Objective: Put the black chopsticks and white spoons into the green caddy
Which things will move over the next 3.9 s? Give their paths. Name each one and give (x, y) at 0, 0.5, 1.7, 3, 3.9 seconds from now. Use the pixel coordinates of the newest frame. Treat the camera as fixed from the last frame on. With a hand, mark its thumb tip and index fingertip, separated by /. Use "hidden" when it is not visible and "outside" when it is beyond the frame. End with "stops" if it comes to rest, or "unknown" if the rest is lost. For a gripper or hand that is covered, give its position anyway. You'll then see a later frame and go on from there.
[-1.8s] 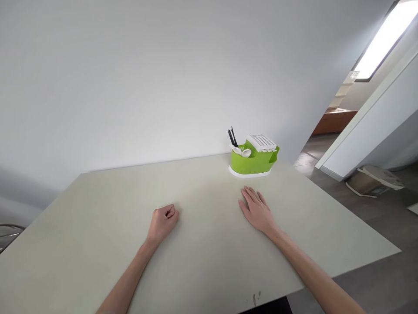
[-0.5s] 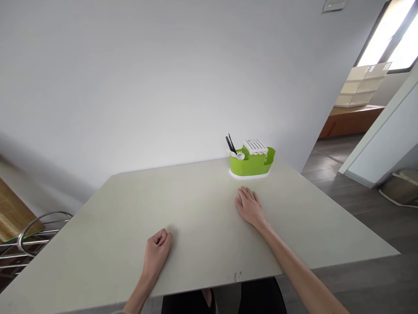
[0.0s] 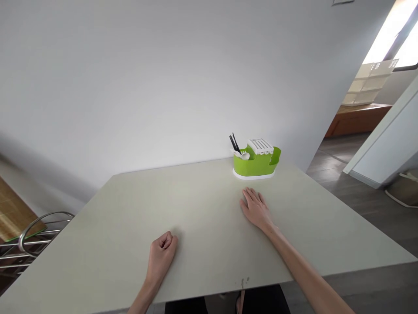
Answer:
green utensil caddy: (256, 162) (256, 162) (252, 166) (215, 186) (215, 186)
bunch of black chopsticks: (235, 144) (235, 144) (235, 144) (235, 144) (197, 168)
left hand: (176, 239)/(162, 247) (182, 230)/(170, 237) (186, 221)/(181, 223) (188, 224)/(183, 226) (199, 154)/(191, 158)

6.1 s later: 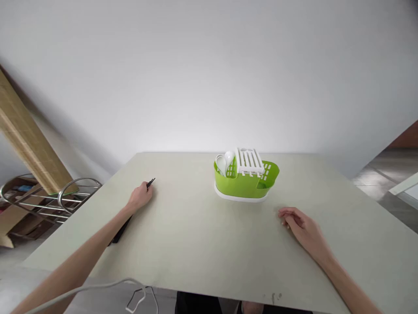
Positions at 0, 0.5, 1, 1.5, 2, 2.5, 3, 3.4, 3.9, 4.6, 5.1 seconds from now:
bunch of black chopsticks: (129, 216) (125, 225) (135, 212) (133, 216) (140, 212) (155, 212) stops
bunch of white spoons: (225, 162) (225, 162) (225, 162) (225, 162) (225, 162) (225, 162) (233, 162) (231, 165) (233, 161) (213, 138) (160, 196)
left hand: (153, 186)/(152, 187) (158, 195)/(156, 189) (146, 209)/(143, 198) (136, 219)/(135, 209) (147, 212)/(145, 202) (224, 148)/(220, 148) (238, 144)/(227, 158) (235, 150)/(228, 156) (232, 152)/(227, 154) (199, 109)/(198, 116) (167, 171)/(163, 174)

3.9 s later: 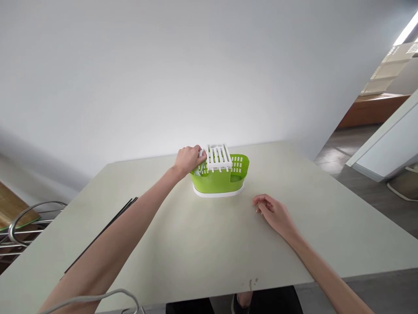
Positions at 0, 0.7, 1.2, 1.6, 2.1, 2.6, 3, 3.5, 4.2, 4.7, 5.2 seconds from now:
green utensil caddy: (219, 174) (219, 174) (219, 174) (219, 174) (219, 174) (219, 174) (219, 174) (221, 176) (176, 169) (145, 171) (139, 171)
bunch of white spoons: (200, 162) (170, 143) (121, 213) (126, 227) (132, 226) (134, 226) (135, 219) stops
left hand: (203, 153)/(199, 155) (160, 114)/(161, 120) (136, 182)/(132, 186) (149, 200)/(142, 205) (150, 193)/(141, 204) (147, 195)/(138, 208) (145, 182)/(143, 187) (231, 167)/(230, 152) (174, 163)/(176, 150) (141, 163)/(142, 150) (208, 198)/(210, 196)

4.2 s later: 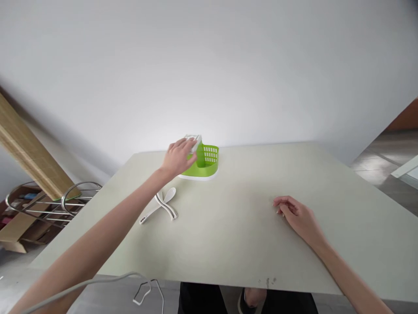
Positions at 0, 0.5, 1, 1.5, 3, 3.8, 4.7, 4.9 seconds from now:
green utensil caddy: (196, 160) (168, 159) (165, 159) (165, 159) (165, 159) (176, 158) (188, 156) (181, 157)
left hand: (195, 154)/(197, 142) (165, 152)/(167, 140) (226, 190)/(228, 189) (228, 185)/(229, 196) (188, 153)/(190, 148) (168, 144)/(170, 140) (187, 146)/(183, 138) (177, 147)/(174, 138)

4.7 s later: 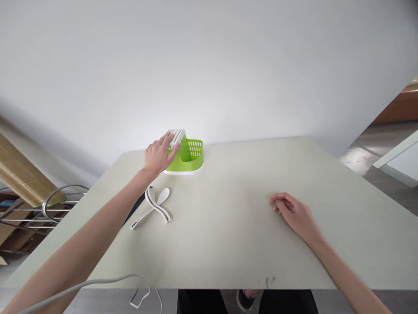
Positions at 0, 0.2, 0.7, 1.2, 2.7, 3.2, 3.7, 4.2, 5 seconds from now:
green utensil caddy: (180, 155) (173, 156) (159, 156) stops
bunch of black chopsticks: (134, 209) (134, 209) (134, 209) (108, 229) (190, 211) (204, 208) (208, 212) stops
bunch of white spoons: (155, 205) (155, 205) (155, 205) (155, 205) (155, 205) (155, 205) (155, 205) (160, 201) (167, 190)
left hand: (179, 145)/(175, 136) (168, 146)/(165, 136) (133, 189)/(131, 176) (114, 233)/(114, 227) (172, 228)/(182, 222) (194, 219)/(195, 215) (186, 203)/(171, 203) (165, 204)/(153, 214) (165, 193)/(163, 199)

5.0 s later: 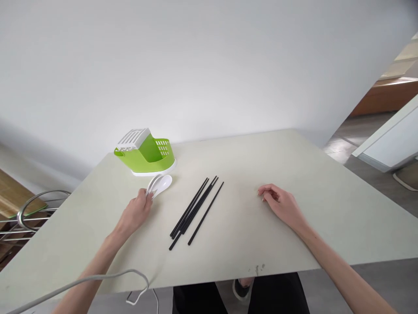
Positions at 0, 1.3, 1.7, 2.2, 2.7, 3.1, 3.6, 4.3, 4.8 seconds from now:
green utensil caddy: (145, 154) (145, 154) (145, 154) (145, 154) (145, 155) (158, 154) (198, 150) (223, 151) (223, 151)
bunch of white spoons: (154, 189) (243, 200) (239, 204) stops
left hand: (153, 193)/(151, 199) (229, 209)/(232, 209) (230, 200)/(226, 206) (169, 139)/(163, 138) (133, 144)/(133, 138) (148, 143)/(150, 136) (200, 136)/(197, 132) (197, 156)/(195, 159) (193, 204)/(187, 206)
right hand: (266, 194)/(259, 194) (254, 195)/(252, 195) (257, 194)/(254, 196) (257, 194)/(255, 193) (264, 187)/(262, 189) stops

